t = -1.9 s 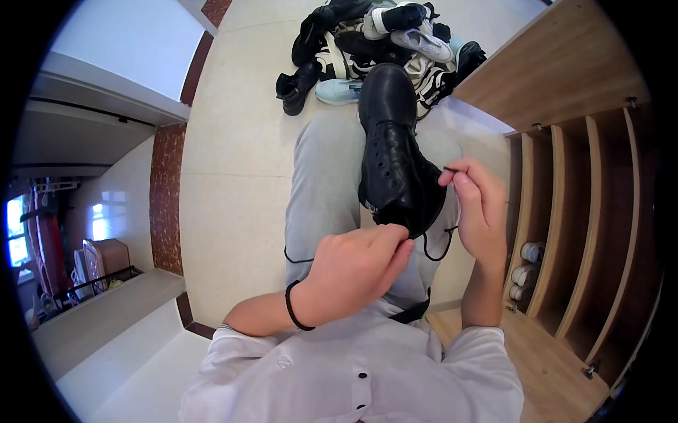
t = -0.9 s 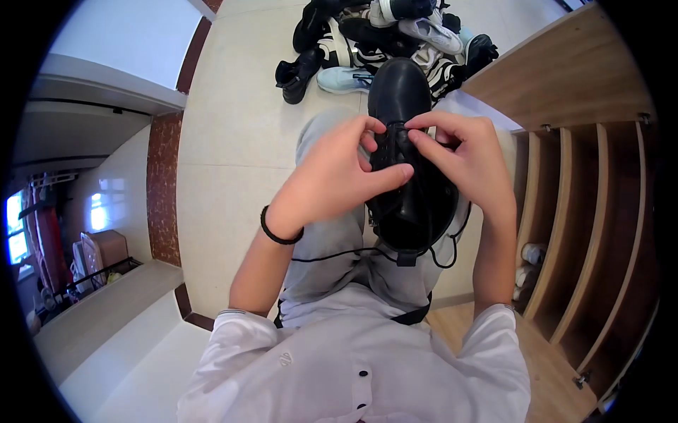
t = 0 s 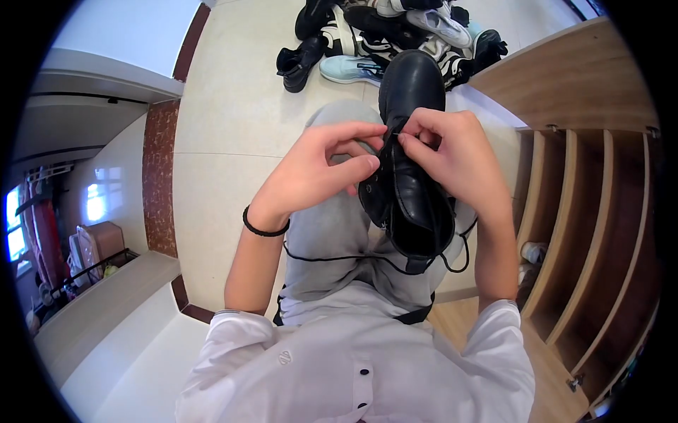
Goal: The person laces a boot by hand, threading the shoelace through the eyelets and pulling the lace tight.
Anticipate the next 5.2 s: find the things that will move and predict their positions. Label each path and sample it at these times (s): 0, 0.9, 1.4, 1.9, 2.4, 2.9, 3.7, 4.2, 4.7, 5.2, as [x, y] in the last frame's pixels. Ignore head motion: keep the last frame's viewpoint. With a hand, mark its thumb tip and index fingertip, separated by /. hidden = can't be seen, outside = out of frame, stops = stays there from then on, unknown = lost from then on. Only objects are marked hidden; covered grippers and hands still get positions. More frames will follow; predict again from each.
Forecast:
black shoelace: [408, 143] [411, 130] [388, 132] [380, 134] [373, 129] [375, 140] [337, 258] [340, 227] [341, 242] [393, 232]
left hand: [368, 165]/[385, 133] [281, 110]/[283, 112] [192, 151]/[193, 156] [192, 197]/[193, 201] [228, 207]/[225, 211] [263, 217]/[262, 203] [209, 244]/[209, 231] [315, 249]/[322, 225] [317, 260]/[314, 245] [407, 289]/[420, 224]
right hand: [405, 141]/[413, 139] [475, 140]/[466, 121] [467, 143]/[455, 108] [419, 139]/[403, 111] [476, 220]/[482, 225] [492, 246]/[486, 250] [439, 275]/[440, 264] [364, 293]/[371, 272] [361, 292]/[363, 271] [411, 264]/[430, 249]

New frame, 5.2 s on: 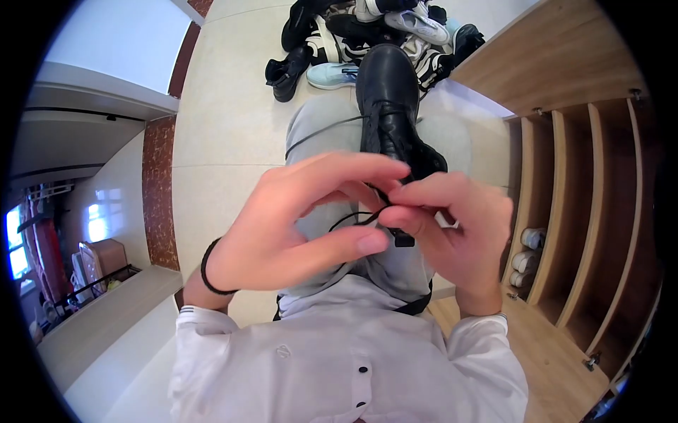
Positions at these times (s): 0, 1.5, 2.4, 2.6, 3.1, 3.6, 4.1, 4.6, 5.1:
black leather boot: [394, 135] [404, 146] [397, 142] stops
black shoelace: [376, 208] [401, 156] [414, 123] [413, 138] [420, 131] [414, 125] [411, 116] [413, 122] [413, 125]
left hand: [378, 233]/[384, 172] [409, 115]/[404, 110] [412, 163]/[415, 183] [312, 360]/[412, 291] [410, 385]/[484, 344] [441, 289]/[476, 236] [349, 110]/[355, 96] [348, 125]/[348, 120] [348, 130]/[343, 129]
right hand: [381, 212]/[396, 193] [437, 127]/[423, 118] [498, 135]/[493, 135] [498, 140]/[493, 140] [500, 139]/[496, 139] [527, 170]/[523, 169] [514, 199]/[510, 197] [505, 217]/[502, 216] [496, 238]/[491, 237]

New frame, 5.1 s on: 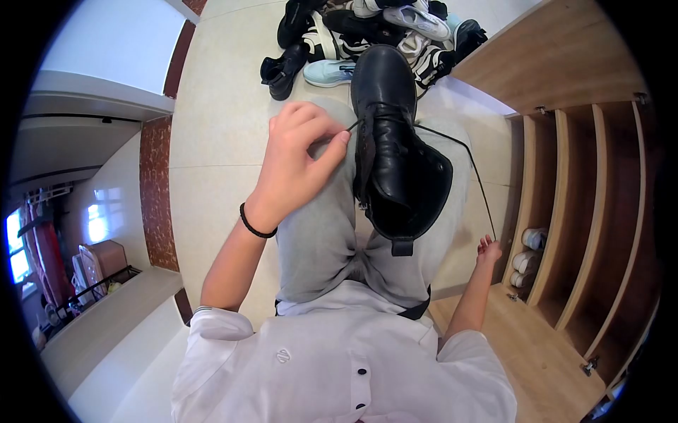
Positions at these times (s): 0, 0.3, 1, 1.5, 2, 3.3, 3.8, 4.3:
black shoelace: [413, 125] [416, 127] [424, 128] [406, 123] [380, 122] [383, 119] [380, 124] [367, 126]
left hand: [343, 139]/[338, 137] [335, 136]/[330, 136] [363, 168]/[347, 108] [364, 182]/[360, 122] [347, 183]/[351, 122] [357, 130]/[368, 110] [224, 130]/[238, 118] [146, 189]/[149, 186]
right hand: [496, 239]/[492, 238] [513, 249]/[508, 244] [596, 207]/[594, 201] [467, 113]/[458, 98] [388, 131]/[393, 129] [391, 129]/[391, 111] [444, 123]/[430, 107] [460, 110]/[451, 95]

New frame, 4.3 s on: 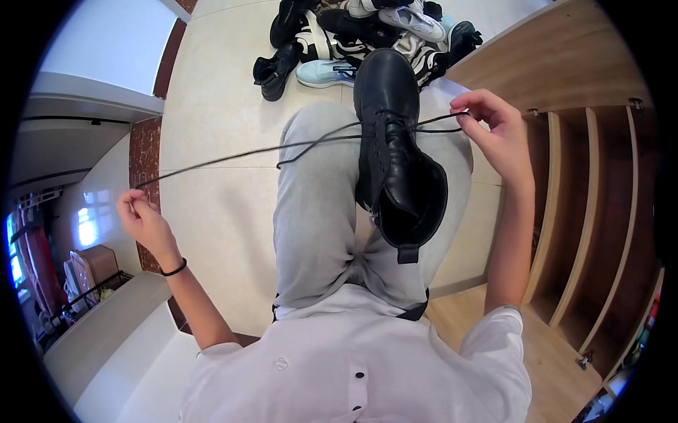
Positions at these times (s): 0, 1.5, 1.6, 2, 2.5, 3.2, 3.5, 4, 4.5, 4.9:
black leather boot: [395, 153] [395, 153] [395, 153] [395, 153] [395, 153] [403, 154] [403, 153] [407, 160] stops
black shoelace: [371, 133] [375, 127] [373, 128] [354, 123] [350, 124] [346, 123] [366, 128] [421, 139] [416, 138] [416, 138]
left hand: [139, 196]/[142, 194] [338, 138]/[342, 120] [342, 139]/[336, 130] [168, 167]/[181, 184] [159, 197]/[164, 176] [120, 145]/[132, 135] [321, 102]/[335, 87] [397, 138]/[387, 134] [399, 144]/[388, 137] [401, 144]/[388, 136]
right hand: [463, 117]/[454, 103] [446, 122]/[432, 115] [449, 123]/[435, 117] [449, 126]/[435, 121] [446, 132]/[430, 128] [466, 180]/[454, 167] [454, 185]/[454, 170] [455, 183]/[452, 167] unknown

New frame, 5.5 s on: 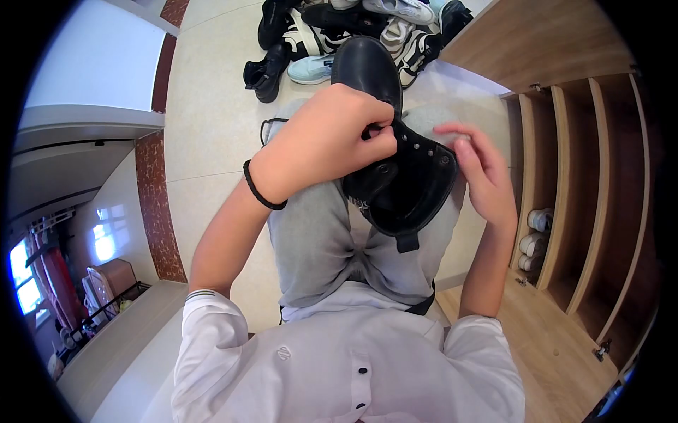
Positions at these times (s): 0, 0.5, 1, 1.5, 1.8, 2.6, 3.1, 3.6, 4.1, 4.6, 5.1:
black leather boot: [391, 151] [389, 151] [382, 147] [382, 147] [382, 147] [376, 146] [387, 145] [382, 153] [372, 147] stops
left hand: [383, 133]/[369, 127] [389, 128]/[378, 125] [321, 64]/[332, 81] [332, 94]/[343, 89] [332, 150]/[322, 144] [364, 218]/[382, 197] [382, 198]/[386, 192] [365, 232]/[387, 196] [352, 233]/[376, 202] [345, 227]/[367, 195] [343, 228]/[365, 197]
right hand: [443, 151]/[435, 131] [415, 129]/[417, 123] [516, 138]/[508, 137] [475, 178]/[470, 181] [457, 199]/[454, 202] [531, 200]/[528, 194] [573, 181]/[569, 180] [528, 139]/[522, 127] [443, 144]/[434, 135] [451, 135]/[445, 126] [417, 152]/[414, 144]

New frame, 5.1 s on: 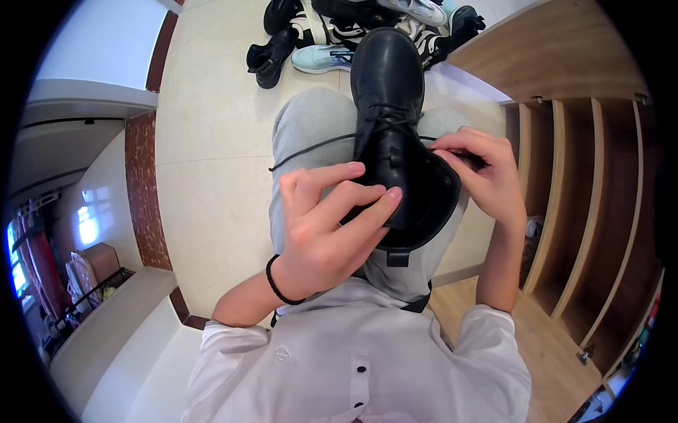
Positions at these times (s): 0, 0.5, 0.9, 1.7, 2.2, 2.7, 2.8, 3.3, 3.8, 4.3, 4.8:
black shoelace: [403, 125] [400, 124] [400, 124] [375, 132] [373, 132] [367, 133] [369, 132] [365, 131] [371, 127] [355, 124] [355, 122]
left hand: [362, 226]/[393, 197] [362, 225]/[392, 196] [366, 226]/[395, 197] [347, 171]/[345, 126] [352, 141]/[354, 133] [184, 170]/[189, 170] [190, 183]/[194, 184] [236, 200]/[234, 196] [325, 99]/[329, 121] [130, 163]/[130, 154] [167, 186]/[178, 161]
right hand: [439, 155]/[437, 147] [433, 155]/[429, 144] [446, 141]/[444, 129] [391, 143]/[396, 139] [392, 135]/[388, 129] [465, 130]/[451, 112] [453, 129]/[438, 109] [427, 113]/[412, 96] [458, 112]/[442, 104] [464, 113]/[447, 110] [451, 180]/[438, 157]

